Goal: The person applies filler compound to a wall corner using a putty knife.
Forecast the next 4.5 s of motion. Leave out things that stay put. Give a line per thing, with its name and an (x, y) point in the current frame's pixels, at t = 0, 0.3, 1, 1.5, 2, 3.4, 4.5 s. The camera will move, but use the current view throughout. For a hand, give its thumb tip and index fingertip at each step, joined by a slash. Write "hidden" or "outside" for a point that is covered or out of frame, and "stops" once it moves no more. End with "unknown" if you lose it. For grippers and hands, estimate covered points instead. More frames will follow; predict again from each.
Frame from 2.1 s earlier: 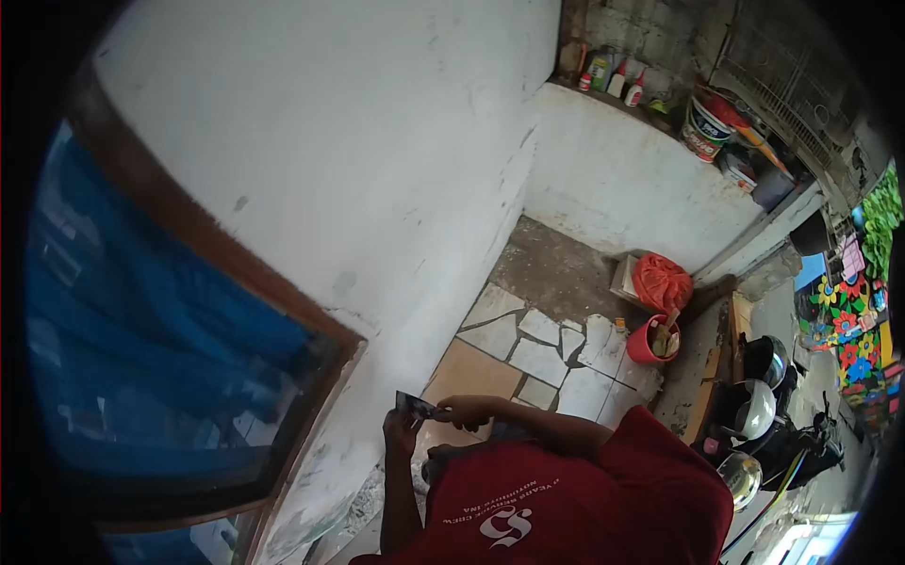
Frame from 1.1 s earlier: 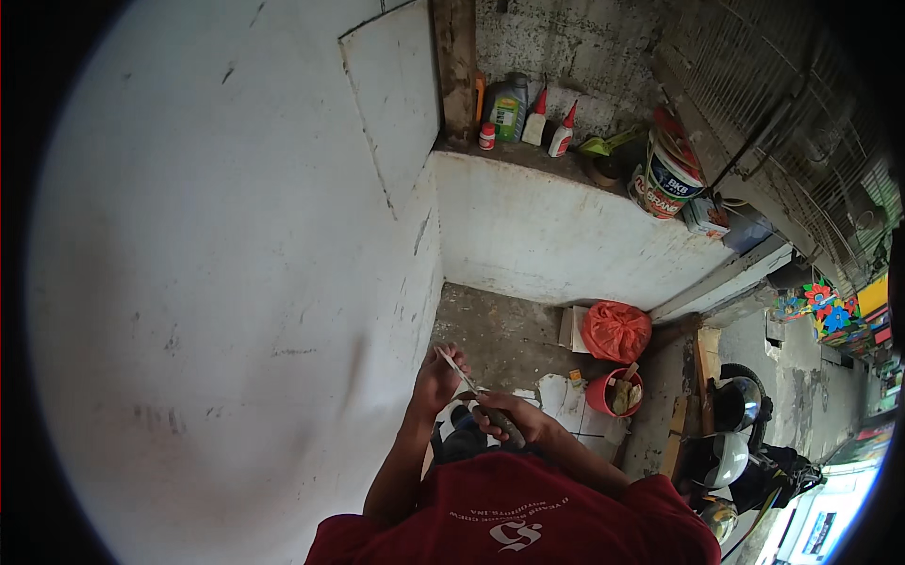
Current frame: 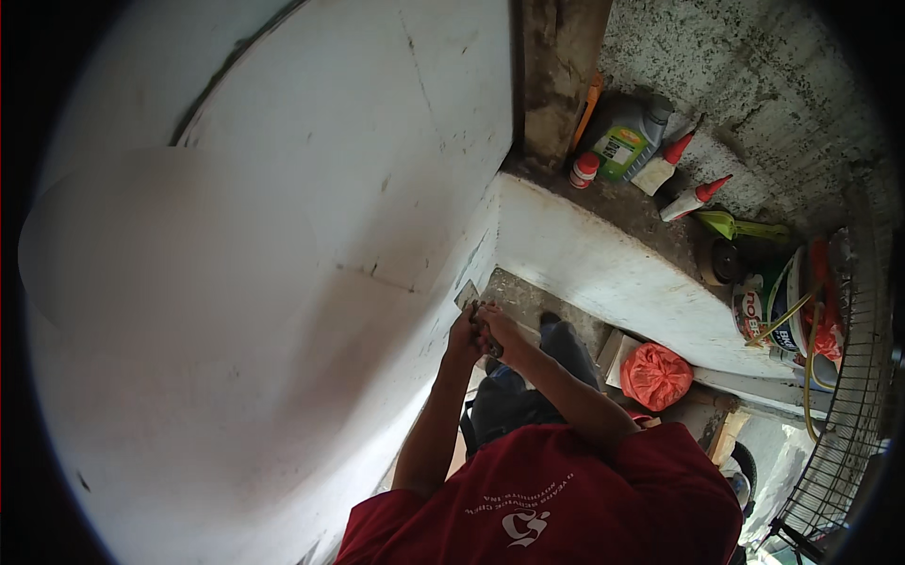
metal putty knife with dark handle: (474, 309) (471, 289) (478, 278) (490, 264) (496, 249) (503, 244) (508, 234)
left hand: (472, 305)/(492, 306) (467, 291)/(482, 286) (475, 279)/(486, 281) (488, 268)/(502, 268) (400, 371)/(392, 351) (255, 431)/(240, 437) (257, 440)/(234, 462)
right hand: (481, 311)/(478, 317) (470, 285)/(468, 294) (485, 276)/(483, 283) (493, 262)/(493, 271) (501, 255)/(499, 262) (502, 251)/(496, 255) (510, 236)/(504, 244)

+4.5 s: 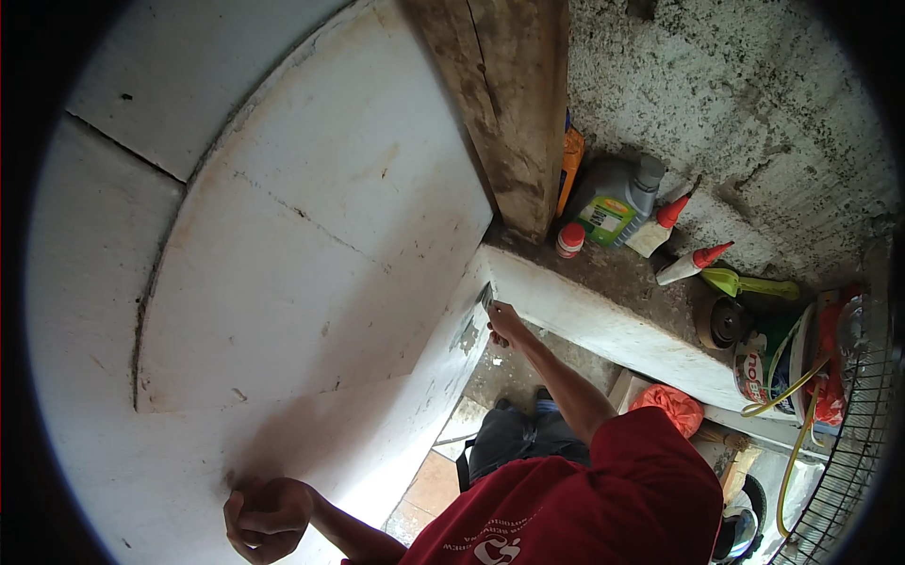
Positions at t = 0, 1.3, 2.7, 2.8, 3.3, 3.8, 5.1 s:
metal putty knife with dark handle: (489, 304) (489, 309) (483, 320) (485, 318) (477, 331) (479, 324) (484, 315)
left hand: (240, 519)/(226, 531) (236, 516)/(224, 533) (428, 426)/(426, 428) (468, 372)/(471, 367) (475, 333)/(488, 325) (476, 328)/(490, 323) (485, 317)/(495, 319)
right hand: (491, 307)/(486, 314) (495, 313)/(495, 321) (487, 326)/(484, 336) (486, 323)/(488, 335) (480, 332)/(475, 339) (486, 332)/(484, 339) (490, 321)/(489, 328)

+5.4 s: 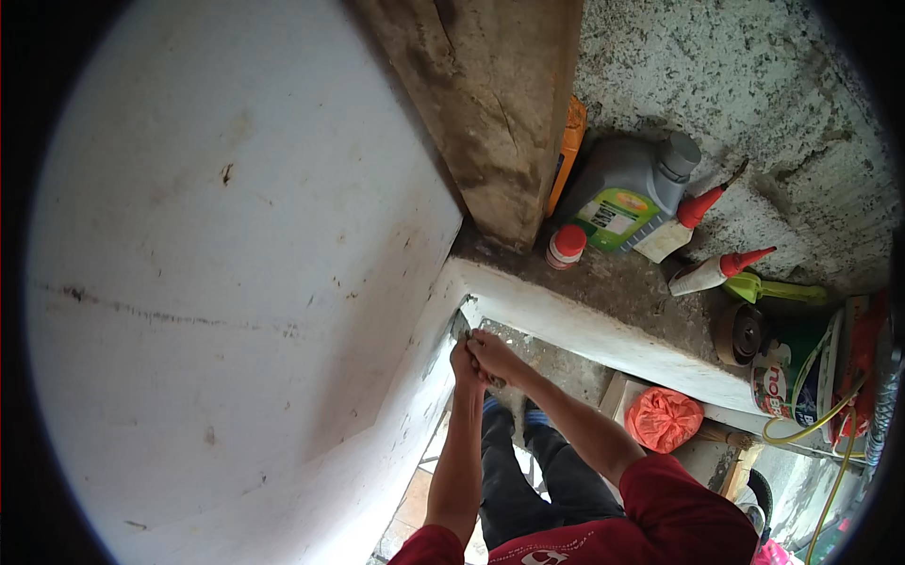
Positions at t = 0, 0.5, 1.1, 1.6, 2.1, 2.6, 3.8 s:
metal putty knife with dark handle: (464, 332) (468, 324) (465, 327) (469, 315) (474, 321) (472, 324) (502, 380)
left hand: (465, 331)/(474, 335) (464, 329)/(474, 339) (461, 325)/(470, 335) (474, 319)/(480, 320) (474, 323)/(488, 323) (472, 328)/(484, 334) (500, 377)/(515, 380)
right hand: (469, 340)/(469, 348) (473, 331)/(472, 342) (470, 335)/(469, 345) (473, 325)/(470, 332) (482, 329)/(480, 336) (487, 351)/(488, 353) (516, 390)/(513, 390)

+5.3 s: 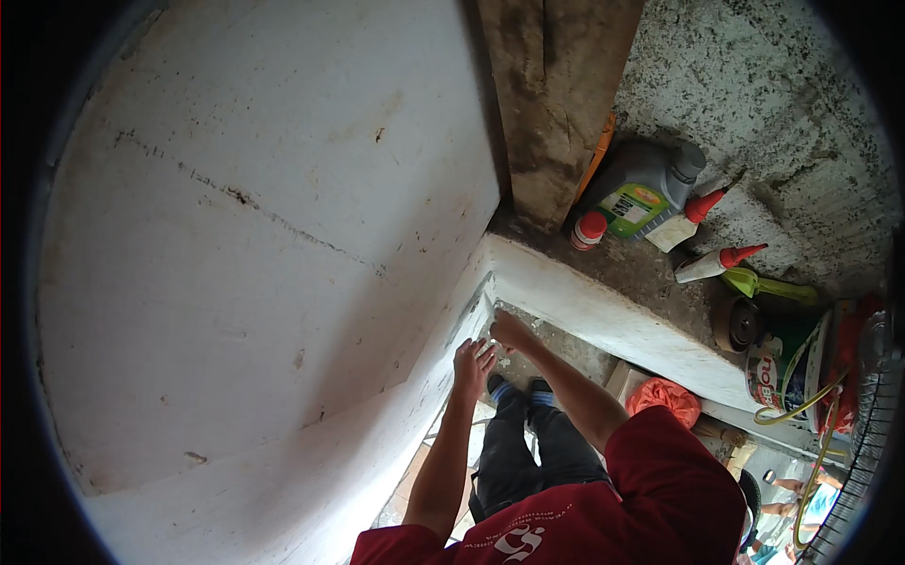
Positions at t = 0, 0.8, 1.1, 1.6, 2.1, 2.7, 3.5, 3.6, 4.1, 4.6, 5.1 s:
metal putty knife with dark handle: (495, 325) (481, 319) (485, 315) (488, 311) (489, 302) (491, 299) (491, 301) (492, 301) (498, 327) (487, 309) (498, 298)
left hand: (474, 344)/(473, 340) (483, 318)/(499, 319) (487, 313)/(504, 312) (490, 309)/(509, 309) (491, 303)/(502, 311) (493, 299)/(504, 308) (493, 301)/(499, 311) (494, 303)/(499, 312) (491, 358)/(499, 355) (491, 337)/(501, 328) (487, 395)/(492, 388)
right hand: (498, 328)/(497, 319) (489, 324)/(485, 330) (492, 319)/(486, 320) (498, 317)/(494, 324) (495, 311)/(490, 317) (496, 307)/(492, 314) (496, 309)/(490, 316) (496, 311)/(491, 316) (511, 346)/(508, 330) (501, 325)/(501, 322) (514, 311)/(514, 311)

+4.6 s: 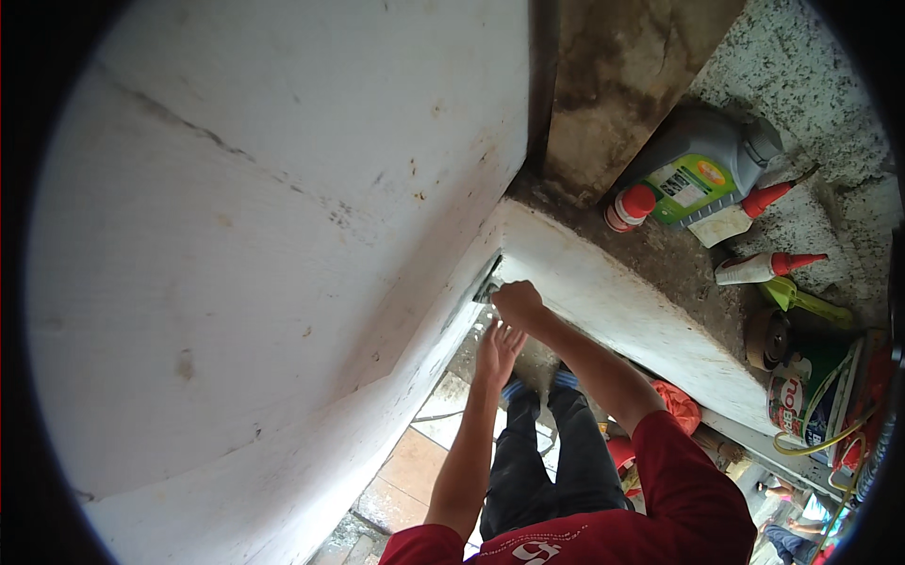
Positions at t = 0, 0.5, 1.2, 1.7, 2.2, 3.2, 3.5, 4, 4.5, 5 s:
metal putty knife with dark handle: (492, 291) (506, 280) (502, 277) (501, 275) (538, 347) (526, 392) (484, 366) (453, 339) stops
left hand: (494, 323)/(505, 314) (484, 389)/(489, 380) (483, 382)/(484, 371) (484, 384)/(482, 373) (474, 408)/(471, 396) (457, 409)/(453, 396) (482, 369)/(503, 364) (456, 342)/(466, 345) (458, 337)/(468, 340) (459, 340)/(473, 341)
right hand: (507, 311)/(507, 307) (523, 296)/(523, 296) (505, 300)/(506, 296) (506, 295)/(508, 291) (537, 351)/(543, 344) (526, 408)/(527, 395) (482, 392)/(479, 385) (450, 350)/(447, 353) (453, 346)/(454, 355) (464, 351)/(470, 363)

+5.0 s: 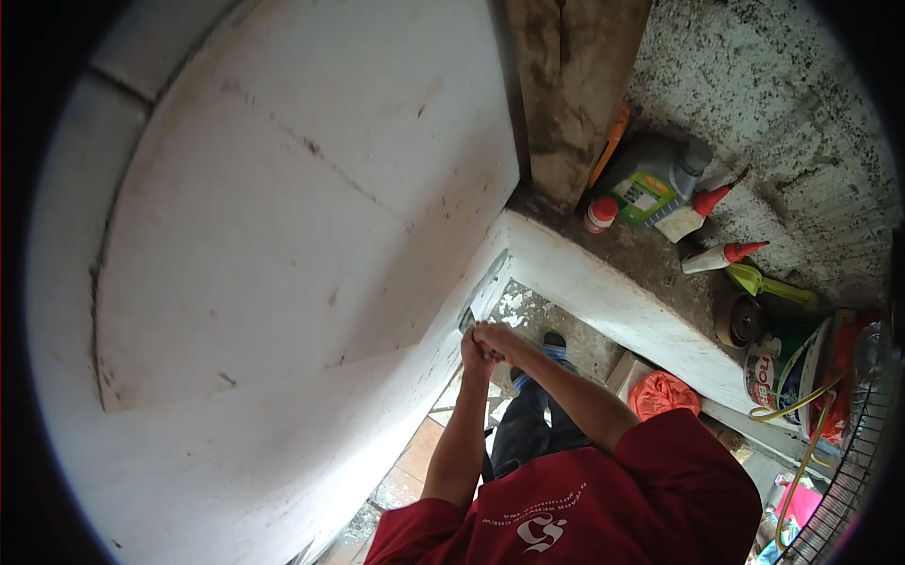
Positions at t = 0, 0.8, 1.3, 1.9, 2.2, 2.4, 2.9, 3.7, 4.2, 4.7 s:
metal putty knife with dark handle: (470, 326) (470, 328) (476, 322) (491, 295) (492, 296) (493, 299) (491, 303) (489, 299) (493, 299) (481, 313)
left hand: (473, 326)/(485, 326) (475, 326)/(485, 330) (480, 319)/(488, 322) (493, 294)/(509, 293) (495, 295)/(511, 296) (497, 298)/(510, 299) (498, 302)/(509, 308) (492, 297)/(504, 303) (500, 300)/(510, 305) (480, 316)/(496, 312)
right hand: (477, 334)/(482, 344) (476, 335)/(478, 345) (483, 329)/(490, 337) (501, 301)/(505, 308) (501, 298)/(509, 305) (503, 300)/(510, 306) (504, 307)/(512, 313) (498, 302)/(507, 309) (506, 305)/(514, 310) (489, 325)/(490, 334)

